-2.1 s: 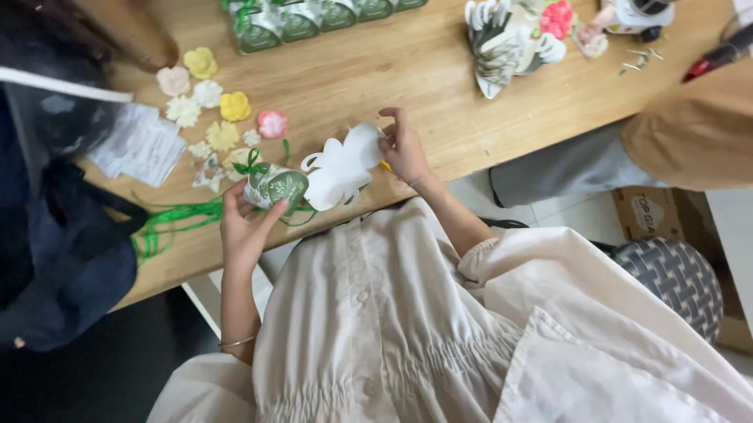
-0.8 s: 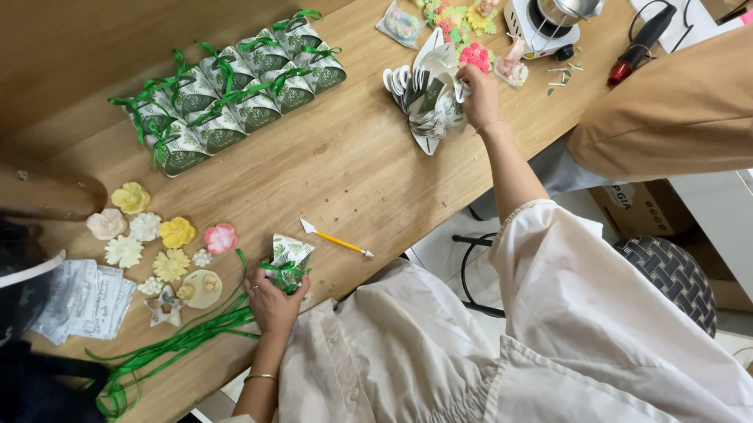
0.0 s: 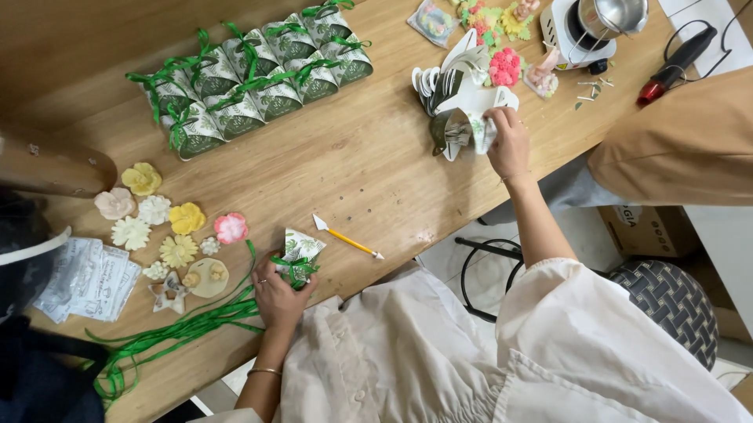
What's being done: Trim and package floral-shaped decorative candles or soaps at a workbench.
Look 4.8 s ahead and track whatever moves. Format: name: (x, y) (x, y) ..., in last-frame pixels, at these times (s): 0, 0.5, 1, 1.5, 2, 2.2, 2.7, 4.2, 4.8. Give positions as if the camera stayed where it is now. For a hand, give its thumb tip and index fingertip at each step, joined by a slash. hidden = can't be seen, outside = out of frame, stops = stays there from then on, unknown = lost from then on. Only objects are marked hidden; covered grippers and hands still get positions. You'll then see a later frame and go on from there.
flat die-cut paper box blank: (464, 122) (466, 85) (469, 90) (453, 110) stops
green and white paper gift box: (299, 256) (298, 255) (301, 257) (304, 253) (306, 236) (306, 234) (309, 233) (310, 240) (302, 267)
green ribbon: (295, 268) (296, 268) (296, 269) (301, 258) (297, 239) (299, 245) (298, 250) (297, 244) (310, 272)
left hand: (312, 272)/(273, 257) (311, 270)/(275, 255) (313, 273)/(276, 256) (316, 269)/(278, 251) (324, 266)/(277, 227) (312, 253)/(284, 228) (310, 249)/(292, 234) (312, 254)/(289, 237) (316, 295)/(246, 253)
right hand: (489, 126)/(488, 113) (487, 79)/(487, 79) (467, 86)/(503, 75) (483, 82)/(514, 55) (313, 228)/(308, 216) (319, 240)/(310, 223) (317, 247)/(320, 251) (314, 247)/(313, 233) (330, 228)/(330, 235)

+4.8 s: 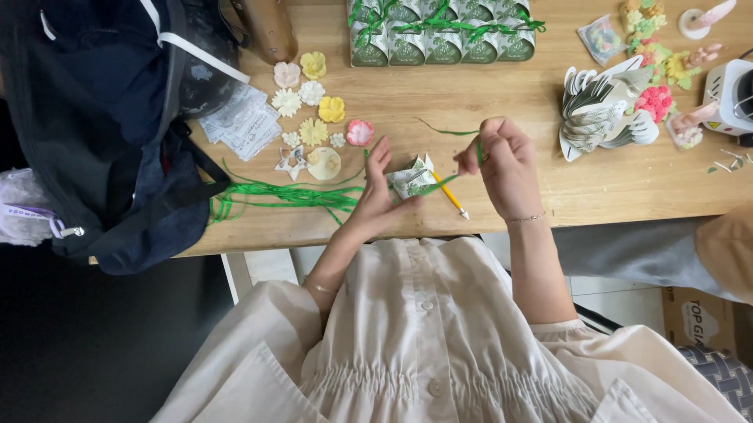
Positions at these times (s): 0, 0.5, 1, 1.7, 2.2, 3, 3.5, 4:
green and white paper gift box: (413, 179) (402, 185) (402, 185) (402, 185) (418, 178) (407, 182) (405, 193) (411, 191)
green ribbon: (475, 146) (349, 206) (282, 203) (297, 193) stops
left hand: (423, 200)/(381, 139) (350, 213)/(352, 202) (246, 202)/(236, 207) (363, 180)/(347, 160) (417, 180)/(413, 177) (395, 176)/(393, 175) (400, 213)/(401, 193) (410, 215)/(398, 185)
right hand: (485, 134)/(483, 139) (394, 187)/(391, 189) (346, 208)/(346, 210) (438, 153)/(434, 147) (425, 166)/(426, 169) (412, 178)/(422, 157) (409, 189)/(408, 171) (418, 179)/(415, 170)

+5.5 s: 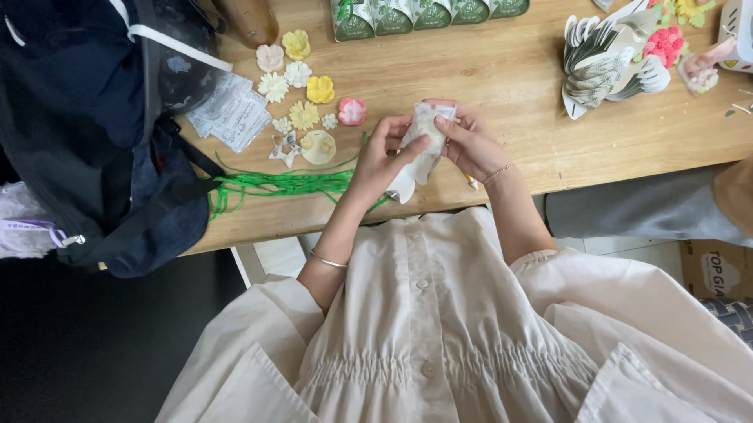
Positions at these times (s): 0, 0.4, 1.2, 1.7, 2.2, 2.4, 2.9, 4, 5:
white flower-shaped candle: (425, 132) (421, 135) (396, 125) (376, 127) (388, 123) (390, 124) (405, 116) (451, 104) (425, 125)
clear plastic bag with printed slip: (426, 132) (425, 133) (407, 130) (393, 130) (393, 127) (396, 129) (403, 124) (342, 183) (391, 210)
left hand: (418, 137)/(410, 120) (416, 150)/(412, 124) (392, 136)/(376, 117) (380, 135)/(360, 116) (369, 127)/(359, 113) (369, 129)/(361, 116) (381, 126)/(372, 116) (319, 142)/(326, 142) (437, 148)/(416, 88)
right hand: (441, 117)/(425, 104) (453, 122)/(432, 107) (424, 133)/(419, 115) (436, 123)/(440, 130) (434, 132)/(413, 115) (422, 135)/(412, 119) (412, 137)/(413, 108) (482, 100)/(441, 98) (455, 111)/(405, 113)

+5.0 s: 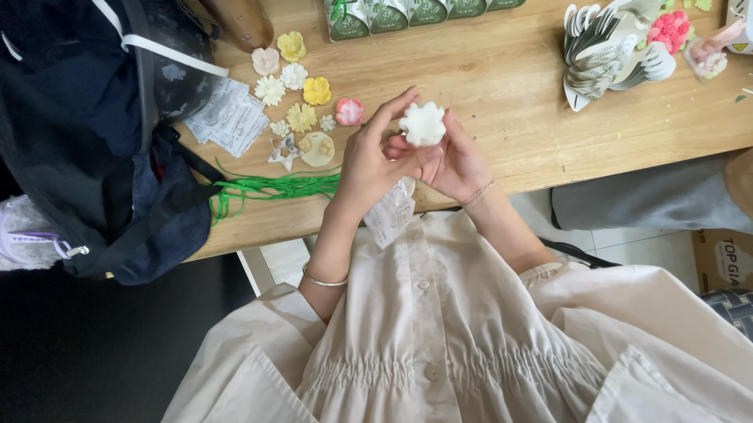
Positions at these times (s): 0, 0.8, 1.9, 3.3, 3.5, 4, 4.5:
yellow sculpting tool with white tips: (449, 155) (449, 155) (449, 155) (449, 155) (449, 155) (449, 142) (473, 128)
white flower-shaped candle: (422, 123) (411, 125) (399, 121) (415, 143) (409, 139) (392, 141) (395, 144)
clear plastic bag with printed slip: (389, 211) (393, 208) (383, 219) (397, 229) (392, 228) (387, 226) (387, 224)
left hand: (434, 148)/(411, 88) (430, 147)/(403, 89) (406, 140)/(387, 102) (436, 163)/(422, 110) (424, 153)/(414, 112) (421, 153)/(395, 125) (419, 154)/(394, 113)
right hand: (453, 109)/(402, 112) (438, 113)/(409, 115) (449, 119)/(422, 107) (426, 131)/(423, 132) (468, 107)/(442, 113) (447, 154)/(458, 139) (477, 129)/(488, 94)

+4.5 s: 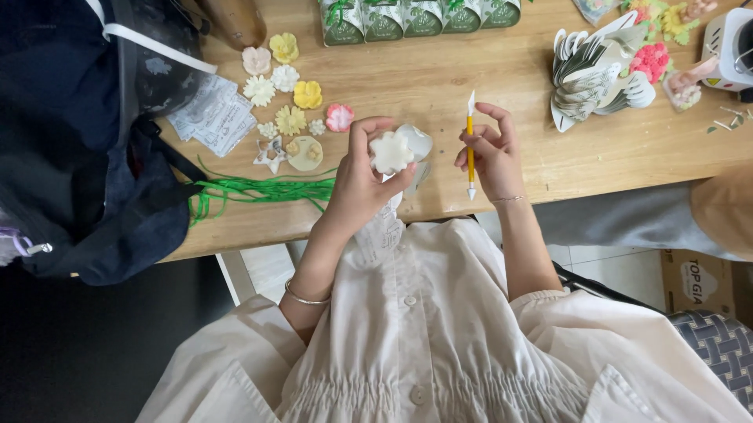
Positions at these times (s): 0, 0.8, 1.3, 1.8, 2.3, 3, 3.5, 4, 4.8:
white flower-shaped candle: (391, 153) (398, 177) (394, 179) stops
left hand: (414, 164)/(391, 122) (425, 192)/(412, 162) (421, 191)/(407, 171) (416, 190)/(406, 172) (416, 187)/(407, 172) stops
right hand: (469, 141)/(481, 108) (435, 170)/(425, 151) (427, 179)/(423, 162) (421, 183)/(423, 169) (420, 186)/(423, 171) (416, 176)/(419, 166) (417, 180)/(419, 168) (422, 178)/(423, 168) (425, 174)/(425, 173)

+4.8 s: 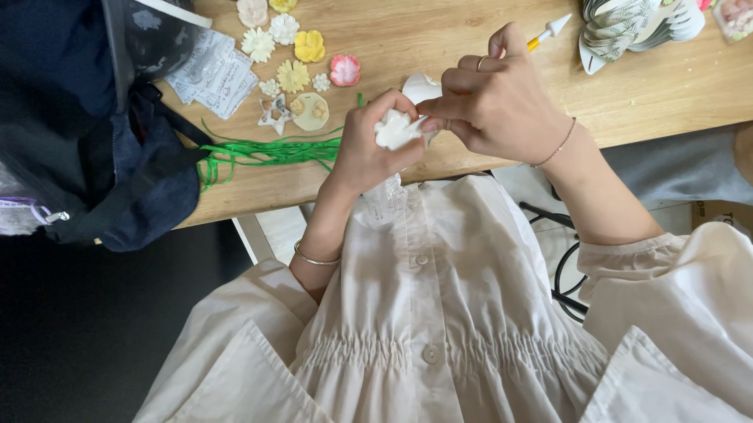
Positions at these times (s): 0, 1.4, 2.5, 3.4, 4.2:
yellow sculpting tool with white tips: (492, 73) (496, 76) (491, 70) (515, 94) (479, 77)
white flower-shaped candle: (398, 129) (403, 131) (402, 131) (409, 123) (318, 156)
clear plastic bag with printed slip: (384, 201) (387, 201) (383, 197) (379, 192) (329, 220)
left hand: (423, 136)/(411, 121) (425, 142)/(415, 124) (434, 139)/(418, 123) (449, 151)/(421, 119) (353, 159)/(330, 152)
right hand: (433, 126)/(433, 125) (426, 128)/(438, 119) (444, 130)/(433, 133) (483, 129)/(473, 127) (445, 103)/(437, 105)

